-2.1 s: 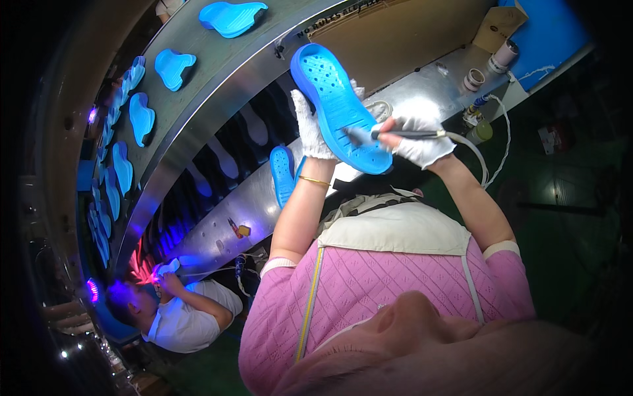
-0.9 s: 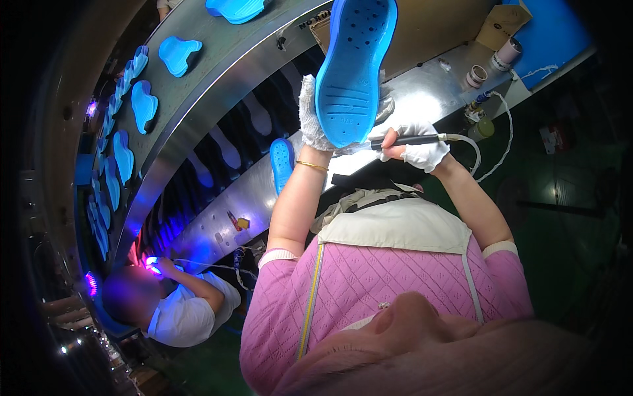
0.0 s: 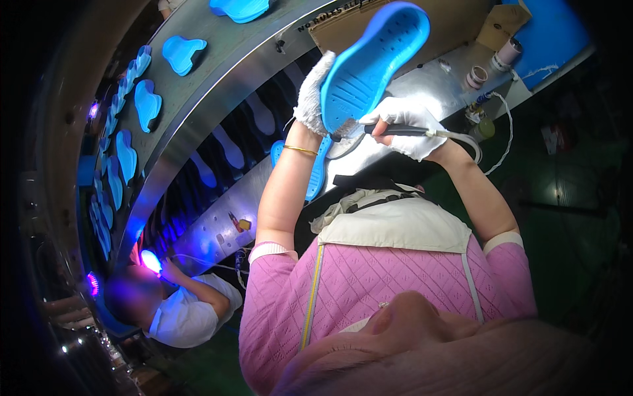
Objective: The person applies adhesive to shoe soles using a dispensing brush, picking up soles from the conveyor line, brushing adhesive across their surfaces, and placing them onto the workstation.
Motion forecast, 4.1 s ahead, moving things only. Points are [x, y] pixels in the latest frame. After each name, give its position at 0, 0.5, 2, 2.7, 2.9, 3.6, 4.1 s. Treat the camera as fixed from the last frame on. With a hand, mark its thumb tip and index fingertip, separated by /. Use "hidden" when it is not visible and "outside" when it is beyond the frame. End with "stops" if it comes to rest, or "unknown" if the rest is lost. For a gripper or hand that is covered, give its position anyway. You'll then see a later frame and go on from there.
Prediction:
adhesive dispensing brush: [386, 130] [415, 113] [421, 76] [421, 89] [405, 94] [356, 119] [356, 158]
blue shoe sole: [373, 67] [389, 92] outside stops
blue shoe sole: [239, 7] [239, 7] [239, 7] [209, 46] [260, 134] [334, 151] [319, 159]
left hand: [325, 54]/[357, 63] [362, 65]/[376, 80] [325, 5]/outside [148, 71]/[155, 52] [161, 86]/[196, 96] [274, 116]/[326, 95] [268, 117]/[320, 99]
right hand: [383, 141]/[381, 134] [403, 126]/[401, 115] [410, 80]/[415, 75] [411, 91]/[418, 82] [395, 95]/[402, 85] [340, 127]/[345, 115] [350, 160]/[350, 154]

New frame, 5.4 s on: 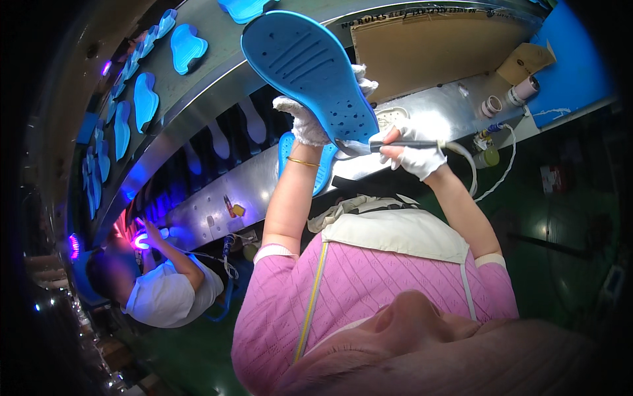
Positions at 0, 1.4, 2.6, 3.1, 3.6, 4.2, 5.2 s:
adhesive dispensing brush: [388, 147] [426, 125] [401, 156] [420, 139] [418, 144] [396, 164] [417, 143]
blue shoe sole: [315, 81] [358, 72] [368, 111] [371, 109] [376, 73] [353, 70] [389, 116]
left hand: [262, 109]/[343, 58] [343, 54]/[367, 60] [331, 86]/[377, 82] [318, 89]/[377, 79] [324, 90]/[378, 70] [299, 75]/[364, 61] [371, 80]/[378, 97]
right hand: [385, 151]/[387, 144] [418, 138]/[419, 131] [393, 153]/[395, 143] [410, 144]/[413, 135] [404, 147]/[408, 139] [384, 170]/[386, 165] [399, 161]/[401, 153]

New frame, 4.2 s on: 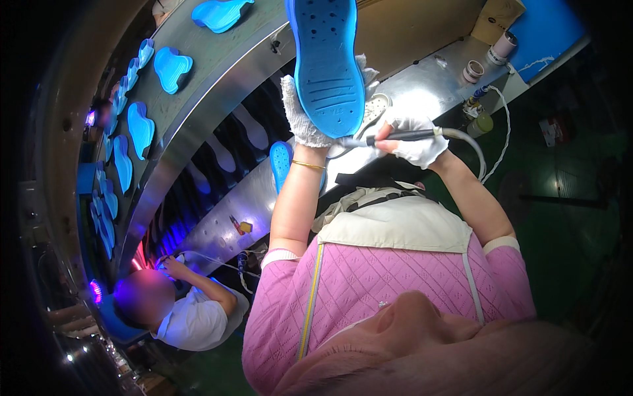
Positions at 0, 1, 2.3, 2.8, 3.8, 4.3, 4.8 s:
adhesive dispensing brush: [390, 139] [405, 114] [408, 75] [415, 83] [371, 102] [350, 114] [353, 148]
blue shoe sole: [326, 59] [371, 94] [316, 51] outside stops
blue shoe sole: [221, 14] [221, 14] [221, 14] [221, 14] [327, 157] [336, 144] [324, 151]
left hand: [279, 76]/[337, 50] [346, 65]/[360, 80] [274, 53]/[325, 45] outside [253, 116]/[312, 94] [267, 125]/[316, 95] [258, 130]/[309, 108]
right hand: [380, 147]/[380, 142] [392, 135]/[392, 127] [399, 82]/[402, 78] [403, 89]/[405, 83] [360, 106]/[366, 94] [337, 120]/[341, 109] [344, 153]/[346, 144]

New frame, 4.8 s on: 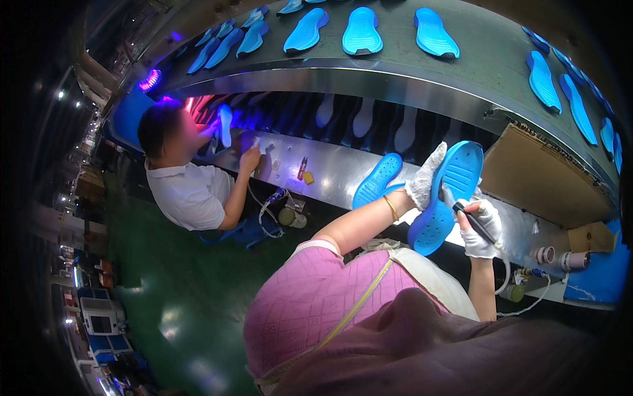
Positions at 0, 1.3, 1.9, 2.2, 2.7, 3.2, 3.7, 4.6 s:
adhesive dispensing brush: [469, 217] [463, 230] [484, 227] [484, 224] [499, 234] [515, 230] [491, 233] [477, 239]
blue shoe sole: [446, 198] [444, 145] [491, 173] [481, 181] [482, 167] [472, 205] [473, 206] [489, 175]
left hand: [440, 144]/[471, 168] [400, 127]/[472, 125] [487, 139]/[507, 164] [505, 152]/[498, 165] [495, 134]/[502, 157] [470, 183]/[487, 198] [471, 168]/[493, 188] [462, 157]/[498, 178]
right hand: [461, 214]/[468, 210] [460, 228]/[464, 225] [472, 234]/[476, 228] [471, 230]/[476, 229] [488, 234]/[492, 233] [510, 222]/[519, 222] [485, 229]/[493, 226] [471, 238]/[477, 234]

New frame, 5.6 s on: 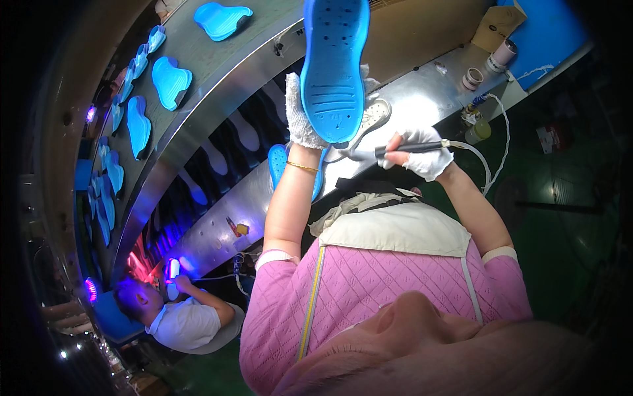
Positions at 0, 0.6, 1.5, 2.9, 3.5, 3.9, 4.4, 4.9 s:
adhesive dispensing brush: [394, 149] [401, 124] [416, 60] [374, 98] [370, 99] [406, 83] [411, 88] [373, 102]
blue shoe sole: [334, 63] [381, 98] [364, 98] [335, 91] [321, 77] outside outside outside
blue shoe sole: [222, 20] [222, 20] [222, 20] [222, 20] [222, 20] [222, 20] [213, 13] [176, 126]
left hand: [286, 74]/[349, 60] [352, 68]/[366, 83] [325, 93]/[374, 94] [296, 102]/[341, 92] [282, 85]/[326, 76] [239, 12]/outside [240, 20]/[232, 12] [92, 164]/[110, 158]
right hand: [386, 159]/[387, 152] [389, 144]/[389, 138] [404, 66]/[408, 62] [370, 107]/[370, 98] [369, 113]/[363, 110] [399, 93]/[399, 90] [401, 87]/[408, 80] [361, 98]/[373, 93]

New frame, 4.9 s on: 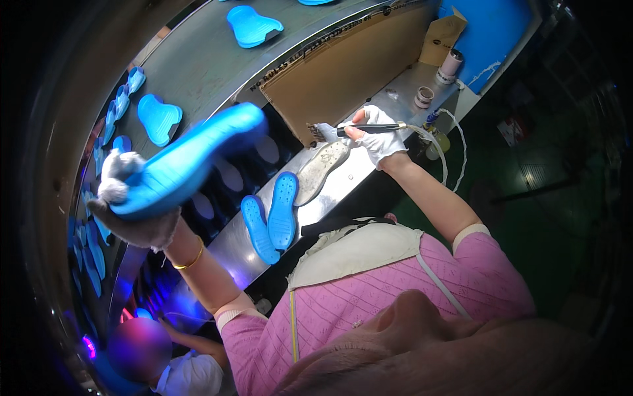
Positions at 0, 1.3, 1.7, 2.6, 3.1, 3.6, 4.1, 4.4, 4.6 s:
adhesive dispensing brush: [356, 130] [336, 200] [340, 189] [333, 190] [330, 181] [346, 174] [354, 147] [336, 171] [334, 175]
blue shoe sole: [188, 161] [304, 198] [290, 179] [263, 155] [295, 153] [276, 151] [302, 173] [322, 179] [313, 176]
left hand: [105, 193]/[127, 187] [250, 181]/[297, 158] [257, 186]/[297, 158] [230, 185]/[283, 130] [284, 127]/[297, 133] [256, 132]/[278, 129] [277, 172]/[307, 153] [281, 164]/[321, 151] [270, 164]/[307, 144]
right hand: [346, 127]/[354, 122] [328, 205]/[328, 197] [331, 199]/[332, 192] [335, 203]/[331, 195] [333, 197]/[330, 193] [345, 184]/[342, 182] [343, 148]/[347, 134] [329, 170]/[331, 158] [327, 184]/[328, 173]

